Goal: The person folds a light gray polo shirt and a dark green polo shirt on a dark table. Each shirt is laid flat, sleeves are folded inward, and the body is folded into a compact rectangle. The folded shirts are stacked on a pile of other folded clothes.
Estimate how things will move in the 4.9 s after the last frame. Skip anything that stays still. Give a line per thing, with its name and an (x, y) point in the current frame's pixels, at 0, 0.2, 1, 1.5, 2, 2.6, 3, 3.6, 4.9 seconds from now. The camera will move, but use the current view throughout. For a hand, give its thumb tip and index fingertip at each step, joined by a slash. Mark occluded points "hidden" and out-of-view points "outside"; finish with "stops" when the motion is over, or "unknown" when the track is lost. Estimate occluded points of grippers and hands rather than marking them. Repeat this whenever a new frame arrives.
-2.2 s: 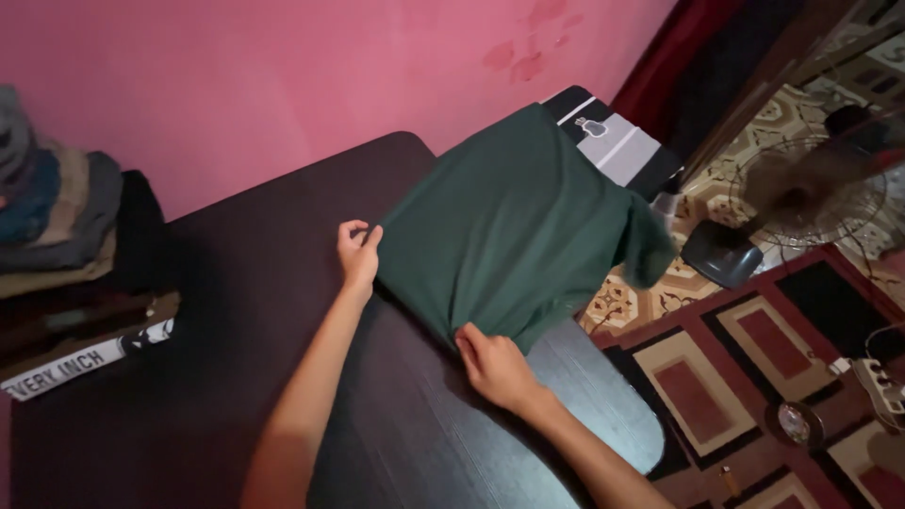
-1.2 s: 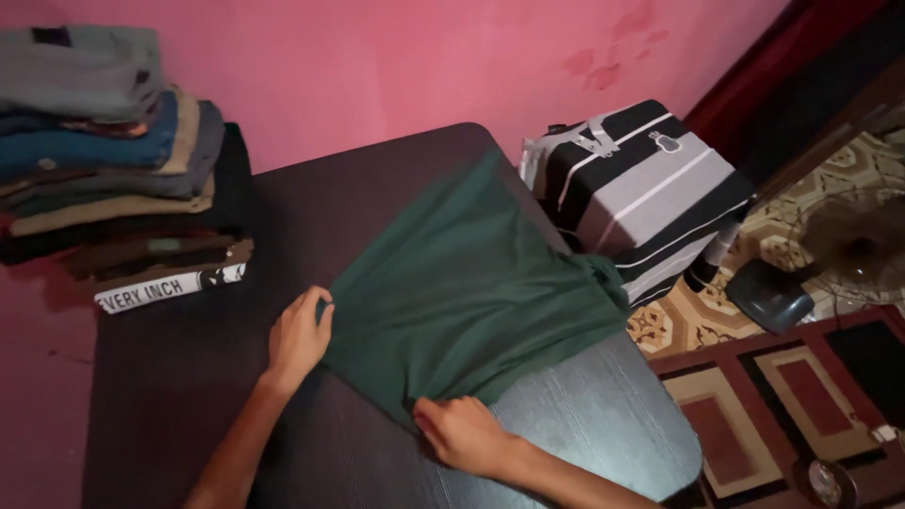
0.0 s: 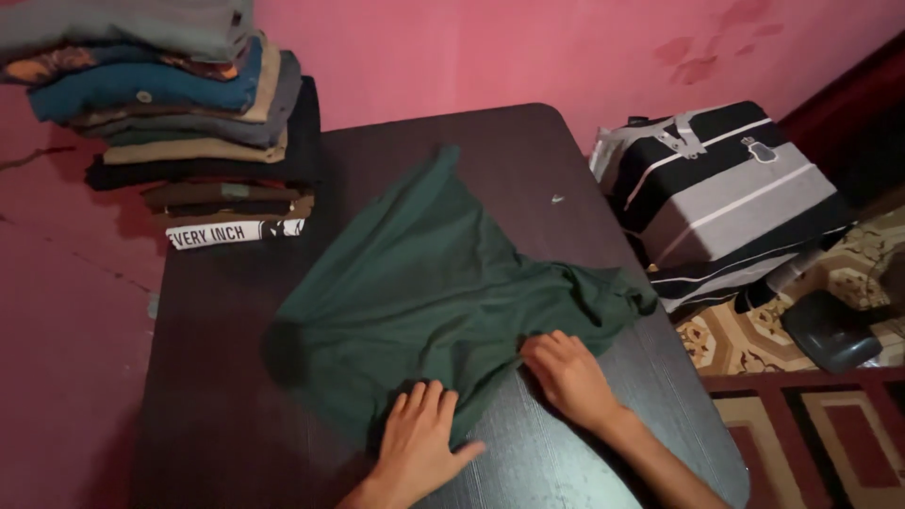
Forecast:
dark green shirt: (441, 308) (445, 309) (403, 267) (421, 277) (434, 293) (454, 351) (450, 356) (454, 356) (489, 313)
left hand: (471, 443)/(447, 403) (410, 417)/(420, 389) (242, 264)/(247, 228) (288, 246)/(293, 262) (356, 339)/(346, 364) (327, 277)/(336, 266) (365, 287)/(352, 270) (334, 272)/(324, 255) (364, 347)/(348, 358)
right hand: (529, 364)/(526, 355) (545, 349)/(544, 338) (543, 273)/(544, 252) (555, 286)/(560, 280) (568, 309)/(564, 300) (576, 302)/(572, 296) (544, 348)/(545, 331) (593, 316)/(599, 307) (546, 293)/(560, 251)

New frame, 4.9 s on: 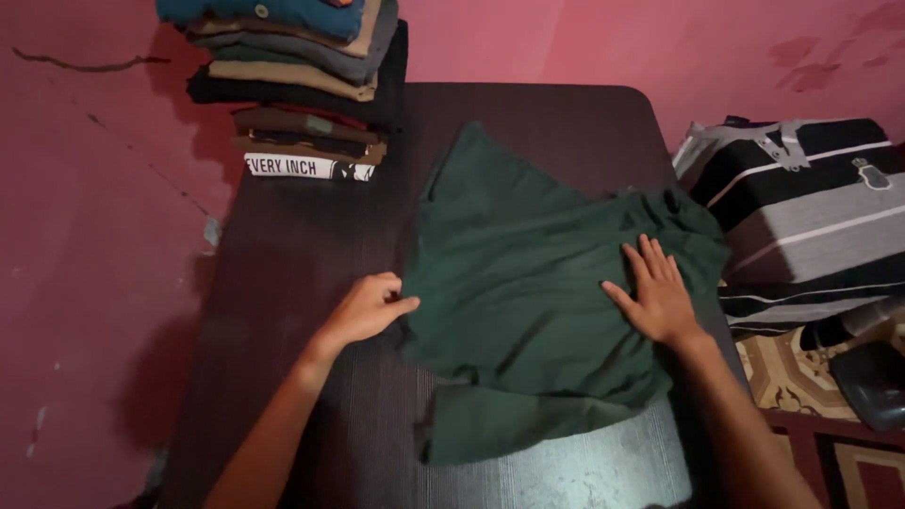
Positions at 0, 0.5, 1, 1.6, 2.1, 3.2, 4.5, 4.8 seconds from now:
dark green shirt: (544, 294) (550, 300) (546, 295) (554, 295) (529, 295) (500, 288) (441, 288) (445, 287)
left hand: (418, 301)/(401, 309) (425, 313)/(424, 298) (382, 339)/(368, 315) (419, 327)/(413, 320) (302, 349)/(273, 334) (363, 269)/(345, 237) (382, 285)/(353, 247) (383, 282)/(355, 244)
right hand: (606, 286)/(628, 246) (625, 299)/(629, 249) (632, 299)/(638, 250) (627, 299)/(634, 249) (634, 301)/(640, 251) (609, 293)/(623, 258) (674, 334)/(669, 293) (573, 412)/(563, 381)

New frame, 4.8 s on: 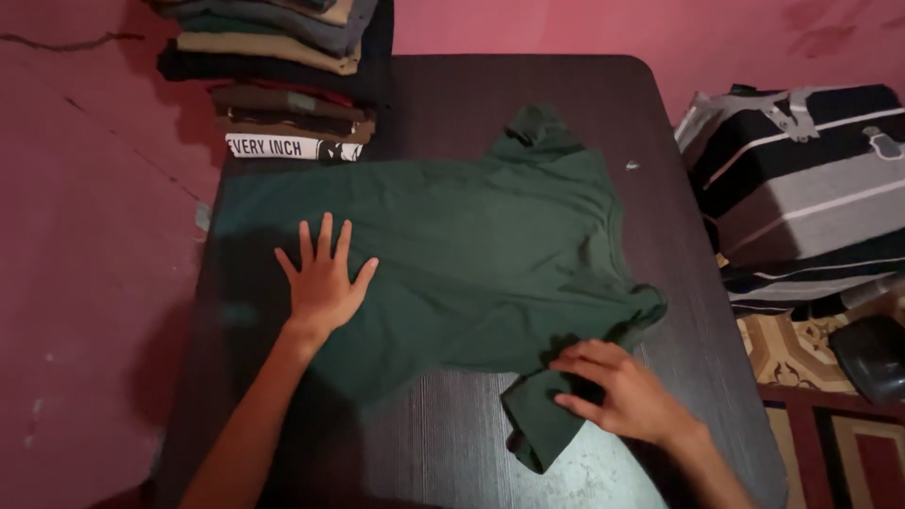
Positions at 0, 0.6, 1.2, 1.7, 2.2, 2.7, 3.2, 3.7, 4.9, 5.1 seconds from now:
dark green shirt: (436, 271) (434, 274) (440, 288) (452, 308) (465, 310) (471, 307) (465, 315) (459, 314) (464, 301) (457, 302)
left hand: (373, 266)/(344, 227) (374, 264)/(345, 225) (388, 289)/(360, 246) (479, 217)/(463, 202) (517, 148)/(521, 143) (533, 105)/(548, 82) (521, 147)/(516, 119) (484, 132)/(485, 130) (475, 200)/(490, 197) (493, 187)/(513, 176)
right hand: (564, 399)/(555, 367) (638, 381)/(634, 383) (580, 309)/(575, 262) (617, 241)/(618, 230) (604, 193)/(603, 180) (607, 197)/(609, 185) (609, 180)/(611, 176) (604, 180)/(606, 175) (605, 210)/(602, 192) (618, 195)/(612, 185)

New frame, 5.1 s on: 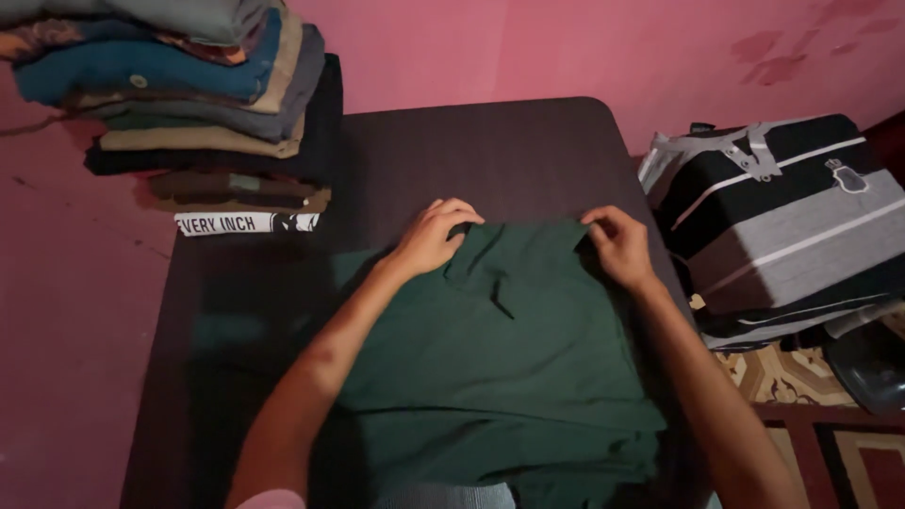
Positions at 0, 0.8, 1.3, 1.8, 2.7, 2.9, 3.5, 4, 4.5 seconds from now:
dark green shirt: (431, 361) (433, 354) (430, 339) (416, 323) (414, 320) (410, 321) (385, 351) (400, 359) (397, 320)
left hand: (459, 238)/(477, 227) (329, 261)/(331, 247) (220, 257)/(220, 247) (204, 216)/(180, 213) (285, 302)/(249, 275) (281, 304)/(250, 281) outside/(533, 487) outside (546, 349)/(540, 324)
right hand: (590, 233)/(582, 225) (589, 219)/(598, 203) (592, 210)/(597, 196) (572, 182)/(589, 167) (555, 325)/(558, 286) (579, 316)/(577, 303) (601, 488)/(596, 465) outside/(635, 501) (631, 388)/(633, 374)

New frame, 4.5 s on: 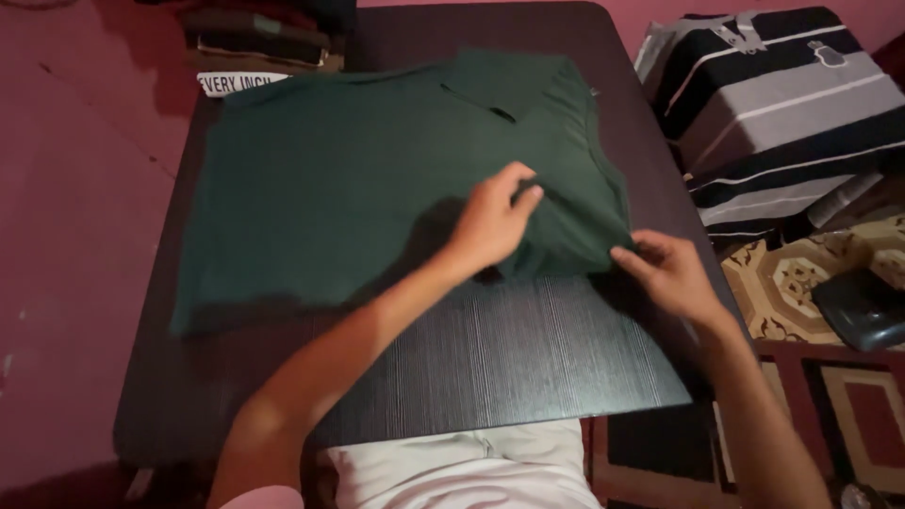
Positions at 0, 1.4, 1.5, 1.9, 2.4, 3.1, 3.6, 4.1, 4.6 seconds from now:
dark green shirt: (403, 184) (426, 229) (439, 237) (439, 237) (447, 238) (450, 254) (457, 253) (446, 235) (445, 246)
left hand: (540, 196)/(534, 180) (386, 360)/(385, 358) (386, 349)/(381, 348) (320, 209)/(323, 198) (317, 144)/(293, 125) (282, 122)/(269, 103) (265, 127)/(265, 119) (247, 114)/(251, 102) (216, 177)/(222, 165)
right hand: (610, 261)/(613, 249) (666, 321)/(657, 311) (679, 339)/(673, 327) (645, 267)/(641, 252) (569, 170)/(568, 166) (610, 146)/(616, 144) (615, 125)/(607, 110) (639, 109)/(635, 101) (670, 191)/(657, 173)

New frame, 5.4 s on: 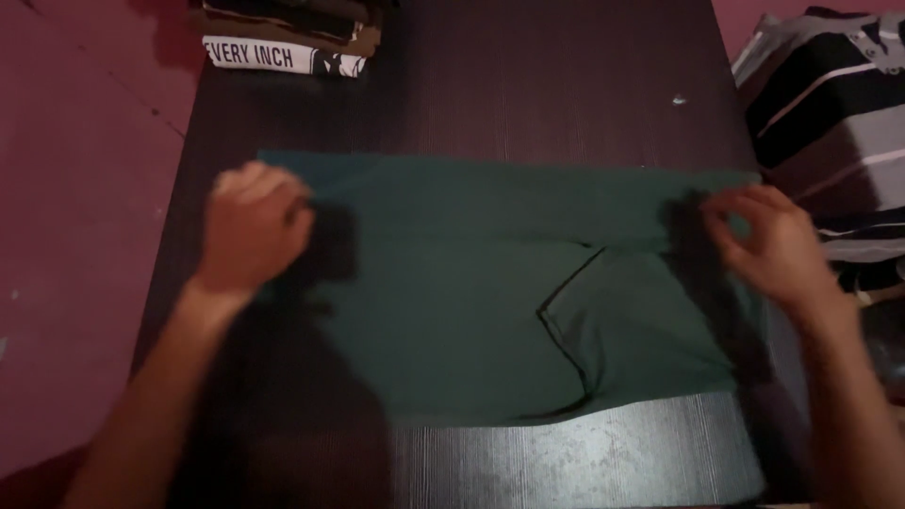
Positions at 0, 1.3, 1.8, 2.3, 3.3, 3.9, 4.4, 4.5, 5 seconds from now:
dark green shirt: (495, 290) (493, 277) (493, 270) (491, 190) (484, 184) (494, 187) (492, 186) stops
left hand: (303, 205)/(307, 194) (328, 200)/(292, 158) (411, 260)/(382, 199) (410, 177)/(383, 124) (563, 281)/(556, 280) (580, 292)/(569, 297) (571, 310)/(584, 297) (563, 313)/(579, 297) (344, 314)/(358, 290)
right hand: (711, 228)/(709, 204) (666, 221)/(688, 185) (598, 259)/(622, 206) (589, 177)/(611, 136) (705, 240)/(704, 227) (717, 243)/(717, 243) (704, 267)/(693, 244) (692, 275)/(677, 255) (720, 297)/(702, 268)

